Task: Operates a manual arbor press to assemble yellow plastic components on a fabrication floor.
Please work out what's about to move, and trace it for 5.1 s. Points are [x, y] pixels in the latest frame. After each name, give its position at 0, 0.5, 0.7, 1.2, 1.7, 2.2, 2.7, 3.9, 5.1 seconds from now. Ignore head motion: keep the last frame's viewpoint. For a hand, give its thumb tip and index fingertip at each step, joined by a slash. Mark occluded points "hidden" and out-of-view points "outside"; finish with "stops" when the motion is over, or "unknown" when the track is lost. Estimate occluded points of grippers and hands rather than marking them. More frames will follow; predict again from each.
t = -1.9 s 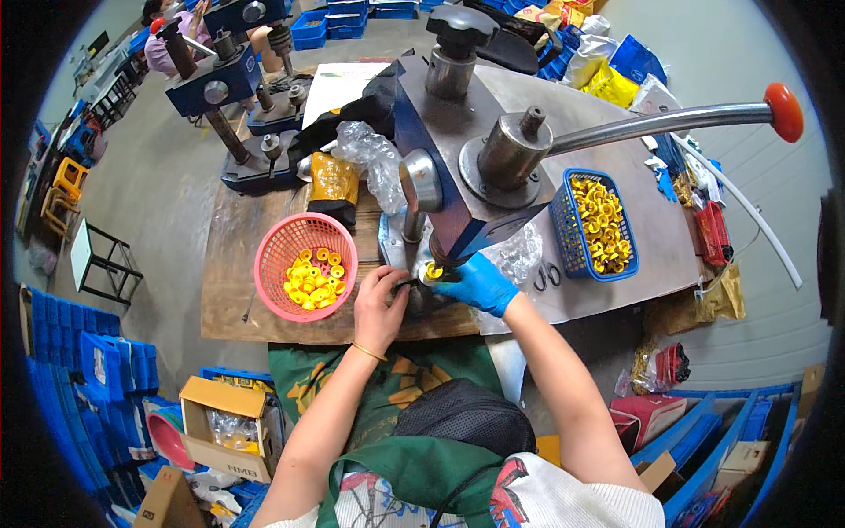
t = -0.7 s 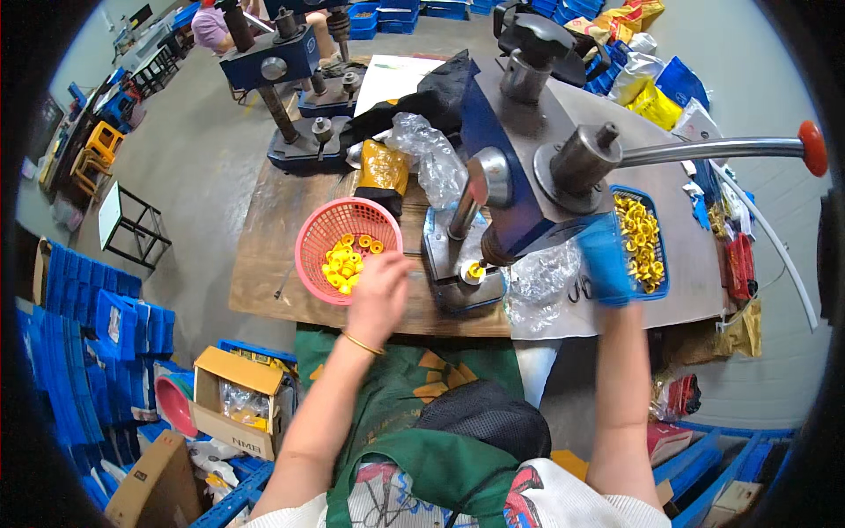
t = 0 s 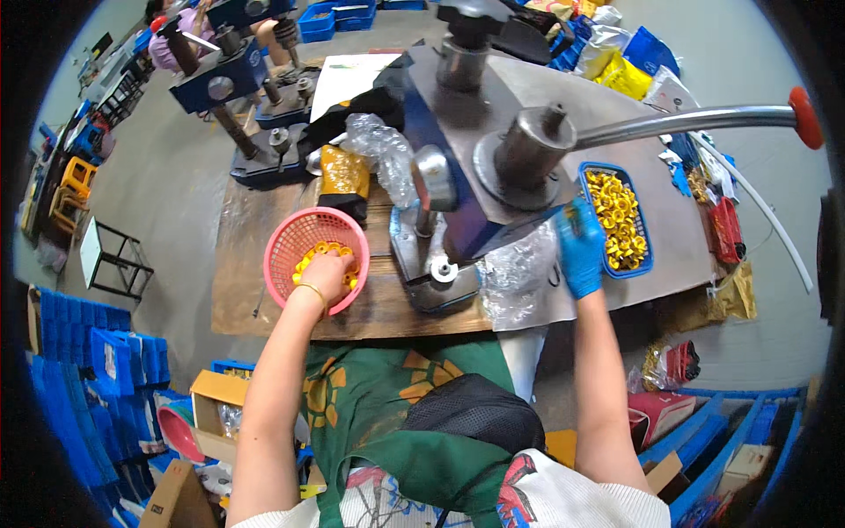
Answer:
steel press lever with red knob: [702, 119] [702, 119] [702, 119] [702, 119] [702, 119] [702, 119] [702, 119] [702, 119] [689, 136]
clear plastic bag of metal clips: [519, 269] [527, 256] [536, 242] [526, 249] [539, 252] [529, 262] stops
handful of yellow plastic caps: hidden hidden hidden [324, 261] [312, 247] [304, 255] [326, 256] [416, 264] [410, 285]
left hand: [343, 285]/[349, 265] [340, 279]/[348, 266] [338, 285]/[345, 269] [331, 276]/[331, 257] [296, 241]/[304, 236] [302, 234]/[312, 239] [322, 243]/[334, 243] [439, 266]/[430, 257] [419, 274]/[424, 262]
right hand: [555, 219]/[565, 203] [531, 259]/[543, 248] [552, 236]/[557, 225] [498, 291]/[494, 273] [506, 234]/[504, 230] [513, 256]/[520, 256] [511, 250]/[512, 245] [469, 256]/[468, 249] unknown

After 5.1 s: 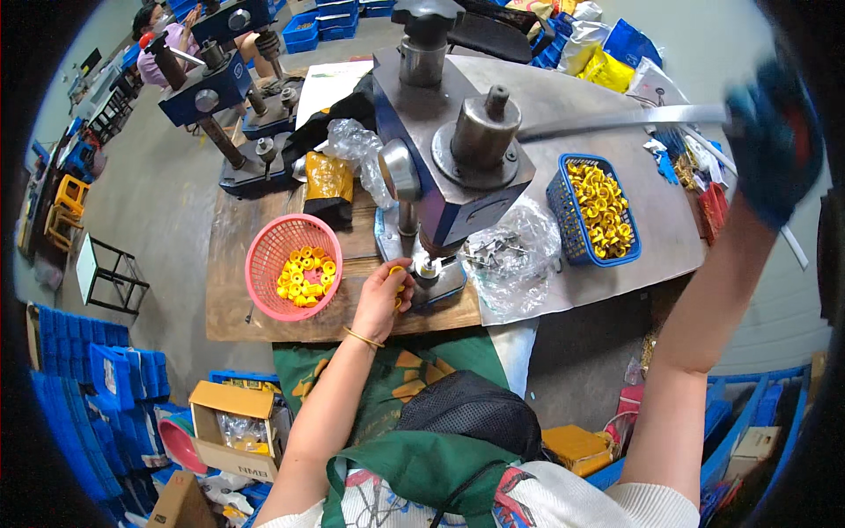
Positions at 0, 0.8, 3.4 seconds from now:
steel press lever with red knob: [660, 116] [656, 89] [656, 89]
left hand: [405, 272]/[411, 261] [389, 268]/[397, 261] [398, 272]/[398, 260]

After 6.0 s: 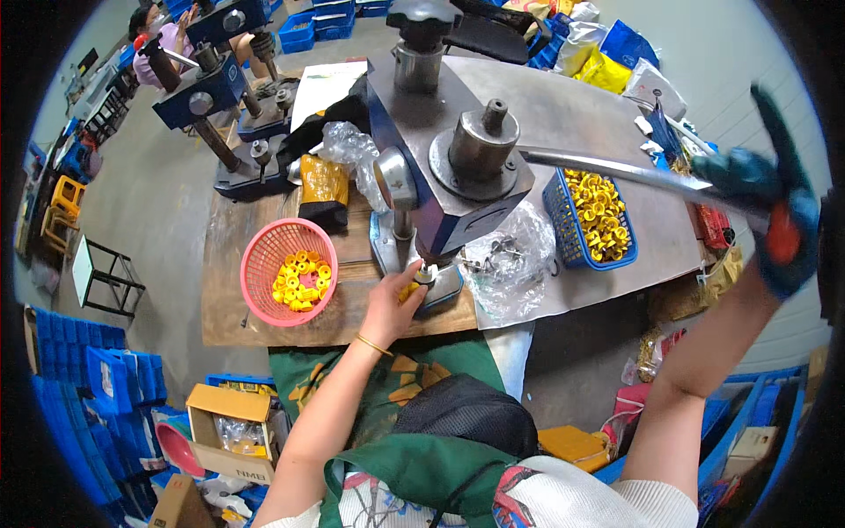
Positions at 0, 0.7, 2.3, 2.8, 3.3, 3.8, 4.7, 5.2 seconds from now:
steel press lever with red knob: [660, 180] [651, 90] [651, 90] [551, 261] [651, 86] stops
handful of yellow plastic caps: [408, 289] [390, 290] [396, 282] [391, 280] [382, 286] [385, 273] [379, 285] [370, 287]
yellow plastic cap: [425, 273] [425, 273] [425, 273] [425, 273] [425, 273] [454, 250] hidden hidden
left hand: [424, 290]/[415, 264] [391, 277]/[395, 269] [412, 288]/[404, 265] [409, 282]/[403, 269] [394, 275]/[395, 266] [404, 273]/[400, 266] [377, 269]/[386, 261] [389, 276]/[389, 265]

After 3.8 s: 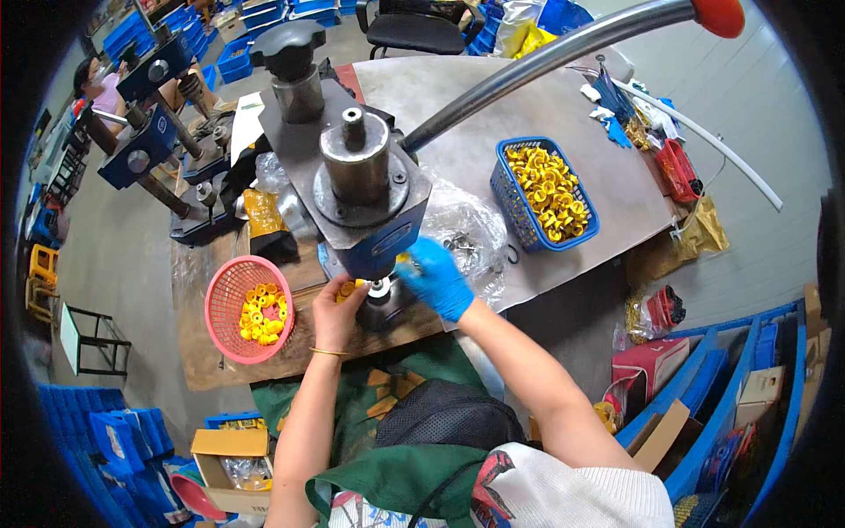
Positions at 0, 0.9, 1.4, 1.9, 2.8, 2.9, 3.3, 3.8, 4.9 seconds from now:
steel press lever with red knob: [568, 48] [568, 48] [568, 48] [568, 48] [568, 48] [568, 48] [568, 48] [568, 48] [505, 247]
handful of yellow plastic caps: [346, 290] [343, 303] [334, 307] [338, 312] [355, 302] [355, 298] hidden hidden [342, 310]
left hand: [365, 288]/[360, 281] [338, 288]/[346, 278] [349, 293]/[349, 283] [355, 295]/[356, 286] [349, 293]/[354, 285] [351, 294]/[354, 284] [368, 287]/[367, 280] [349, 300]/[350, 282] [334, 294]/[342, 281]
right hand: [402, 262]/[404, 241] [431, 244]/[433, 239] [396, 284]/[395, 275] [456, 175]/[446, 142] [634, 124]/[588, 76] [448, 219]/[433, 200] [389, 285]/[393, 269] [389, 288]/[385, 268] [532, 322]/[517, 240]

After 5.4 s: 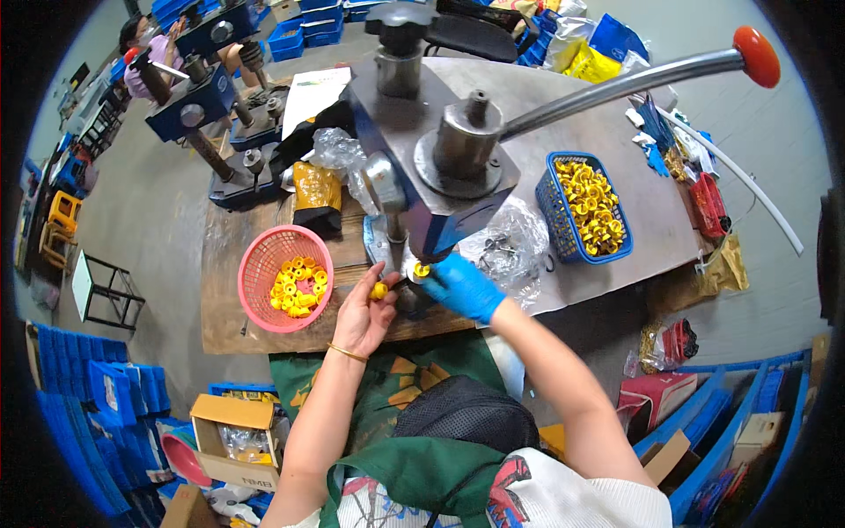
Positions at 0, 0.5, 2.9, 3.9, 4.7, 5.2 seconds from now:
steel press lever with red knob: [639, 81] [639, 81] [641, 169] [630, 79] stops
handful of yellow plastic caps: [379, 290] [385, 286] [404, 291] hidden hidden hidden
yellow plastic cap: [421, 271] [556, 209] hidden hidden hidden hidden
left hand: [365, 278]/[377, 269] [380, 282]/[381, 271] [411, 296]/[404, 269] [384, 288]/[379, 276] [392, 287]/[381, 271] [394, 291]/[383, 273]
right hand: [427, 273]/[429, 261] [549, 217]/[561, 201] [793, 175]/[748, 99] [417, 281]/[419, 272] [421, 281]/[424, 261] [413, 284]/[421, 271]

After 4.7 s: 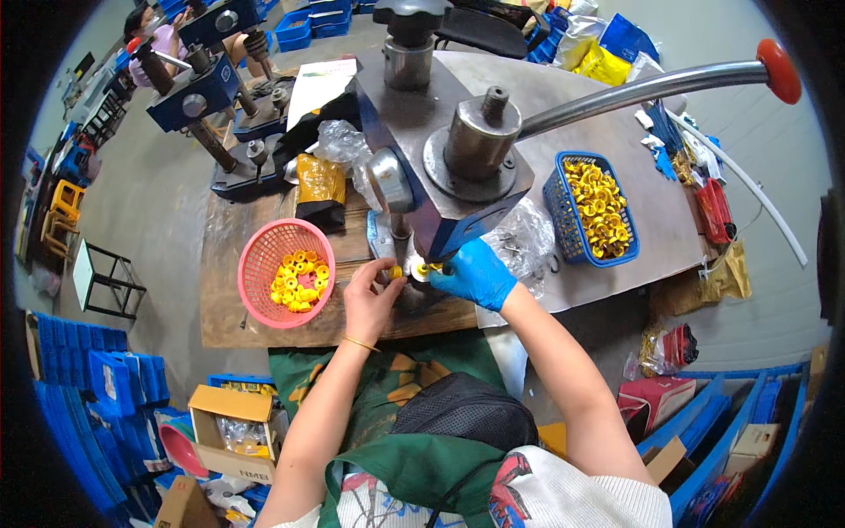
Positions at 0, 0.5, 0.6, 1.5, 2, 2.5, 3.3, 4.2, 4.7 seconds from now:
steel press lever with red knob: [657, 86] [657, 86] [657, 86] [651, 172] [626, 70] [626, 70] [626, 70] [626, 70] [557, 260]
yellow plastic cap: [429, 268] [425, 265] [426, 266] [426, 266] [428, 261] [548, 184] hidden hidden hidden
yellow plastic cap: [395, 273] [398, 274] [398, 276] [403, 276] [393, 266] [423, 272] stops
handful of yellow plastic caps: hidden hidden hidden hidden hidden hidden [308, 281] [318, 275] [377, 280]
left hand: [402, 280]/[391, 264] [403, 285]/[393, 266] [406, 286]/[397, 263] [410, 283]/[402, 265] [395, 273]/[387, 262] [419, 284]/[418, 272] [306, 298]/[311, 288] [308, 272]/[319, 256] [371, 263]/[385, 259]
right hand: [432, 276]/[435, 255] [424, 279]/[432, 266] [441, 260]/[447, 243] [775, 246]/[804, 208] [428, 266]/[432, 250] [541, 193]/[544, 185] [449, 261]/[451, 255] [537, 160]/[548, 121] [578, 335]/[570, 268]

